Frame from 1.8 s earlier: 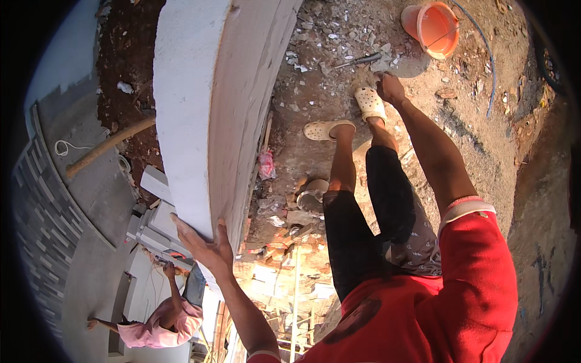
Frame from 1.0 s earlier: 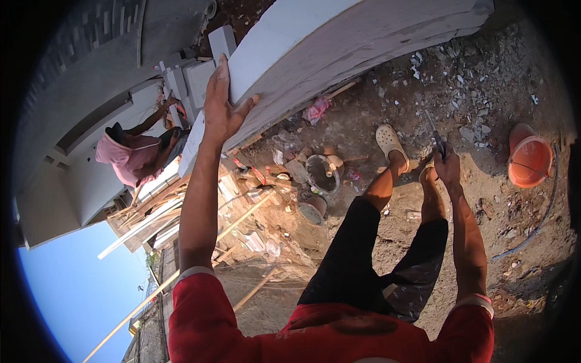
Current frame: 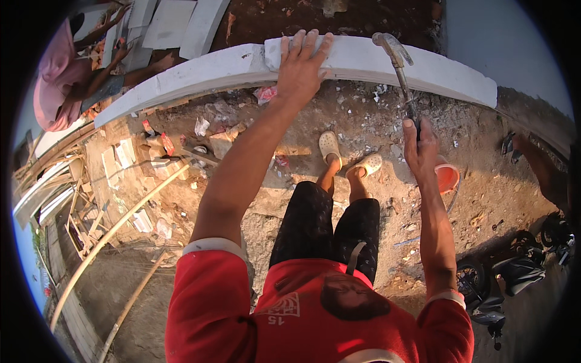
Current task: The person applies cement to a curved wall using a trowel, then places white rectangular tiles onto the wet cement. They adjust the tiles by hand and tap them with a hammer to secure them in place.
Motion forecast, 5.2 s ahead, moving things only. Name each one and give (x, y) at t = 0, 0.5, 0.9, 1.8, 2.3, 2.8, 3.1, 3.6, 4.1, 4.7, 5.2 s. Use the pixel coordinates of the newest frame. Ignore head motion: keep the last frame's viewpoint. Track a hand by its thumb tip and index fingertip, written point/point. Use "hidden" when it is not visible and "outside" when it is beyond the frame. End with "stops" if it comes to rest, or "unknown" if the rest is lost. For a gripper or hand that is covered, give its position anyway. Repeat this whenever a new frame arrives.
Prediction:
claw hammer with black grip: (404, 86) (387, 86) (385, 86) (417, 126) (442, 118) (414, 96) (414, 98) (433, 101) (404, 92) (400, 96) (408, 91)
left hand: (328, 70)/(330, 36) (326, 72)/(330, 38) (322, 71)/(328, 39) (368, 74)/(389, 46) (366, 77)/(390, 49) (366, 77)/(391, 49) (370, 78)/(392, 49) (339, 72)/(351, 39) (340, 72)/(352, 41) (332, 73)/(344, 40) (326, 73)/(337, 37)
right hand: (409, 121)/(412, 127) (394, 122)/(401, 124) (388, 121)/(398, 120) (430, 129)/(420, 123) (429, 136)/(424, 141) (415, 132)/(418, 140) (415, 132)/(420, 139) (430, 130)/(430, 137) (407, 125)/(414, 129) (402, 130)/(411, 129) (409, 125)/(412, 132)

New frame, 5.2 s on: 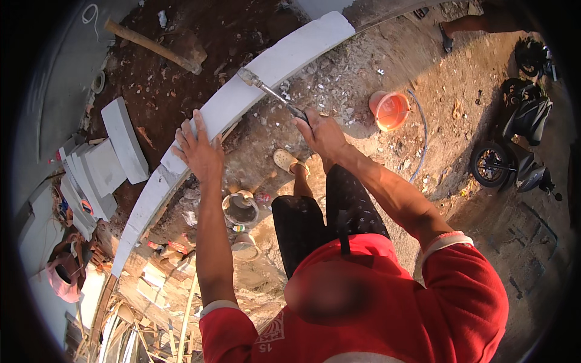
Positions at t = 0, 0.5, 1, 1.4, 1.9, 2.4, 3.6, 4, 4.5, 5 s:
claw hammer with black grip: (277, 95) (312, 105) (321, 92) (275, 96) (360, 105) (406, 136) hidden hidden (264, 138) (243, 162)
left hand: (216, 137)/(196, 112) (215, 138)/(195, 113) (214, 139)/(195, 114) (211, 141)/(191, 116) (221, 131)/(200, 107) (224, 117)/(202, 95) (334, 217)/(338, 214) (315, 224)/(319, 220) (283, 246)/(287, 240) (262, 209)/(264, 204)
right hand: (296, 123)/(309, 121) (322, 99)/(307, 106) (322, 121)/(322, 128) (303, 120)/(312, 114) (370, 128)/(374, 125) (410, 144)/(419, 143) (344, 80)/(354, 75) (321, 92)/(328, 89) (267, 146)/(265, 134) (255, 166)/(244, 161)

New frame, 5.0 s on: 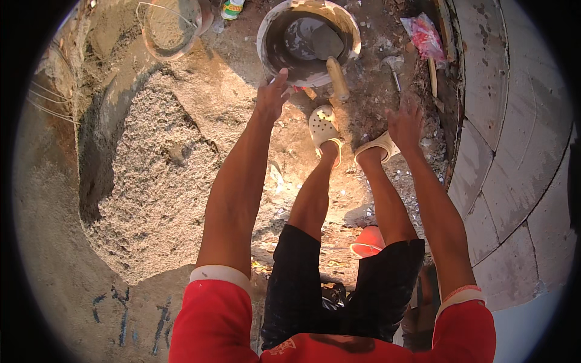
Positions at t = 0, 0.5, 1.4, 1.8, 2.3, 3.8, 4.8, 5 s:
cement-stained mortar bucket: (308, 42) (335, 85) hidden hidden hidden hidden hidden hidden
trowel with wooden handle: (331, 58) (376, 131) outside outside (517, 325) (523, 311) hidden hidden
left hand: (283, 76)/(286, 76) (306, 103)/(283, 114) unknown
right hand: (386, 111)/(402, 95) (378, 157)/(398, 127) (480, 355)/(492, 333) (491, 350)/(480, 340) (495, 325)/(492, 313) (501, 307)/(497, 296) (538, 308)/(543, 301) (537, 311)/(542, 304)

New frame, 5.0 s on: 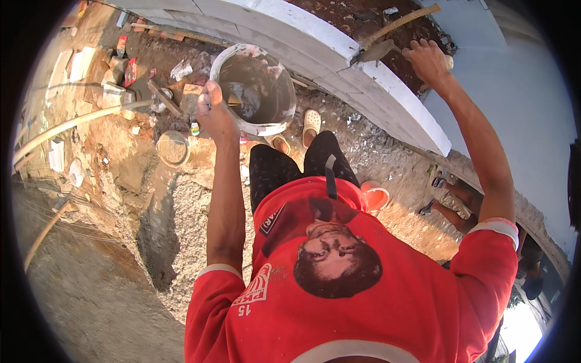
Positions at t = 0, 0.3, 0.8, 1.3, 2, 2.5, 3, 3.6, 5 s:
cement-stained mortar bucket: (253, 89) (255, 87) (257, 89) (253, 89) (247, 73) (238, 62) (218, 58) (242, 65) (228, 74)
trowel with wooden handle: (385, 48) (380, 50) (392, 53) (398, 93) (322, 110) (308, 78) (348, 76) (354, 32) (347, 38)
left hand: (212, 84)/(218, 85) (213, 82)/(219, 83) (212, 84)/(221, 96) (207, 85)/(218, 90) (175, 68)/(197, 57) (151, 60)/(175, 46) (130, 72)/(157, 52) (176, 36)/(183, 31) (131, 61)/(160, 45)
right hand: (414, 60)/(411, 55) (415, 61)/(406, 55) (424, 71)/(417, 62) (400, 110)/(396, 113) (347, 118)/(347, 132) (333, 115)/(336, 98) (363, 120)/(354, 114) (387, 60)/(393, 49) (387, 60)/(384, 67)

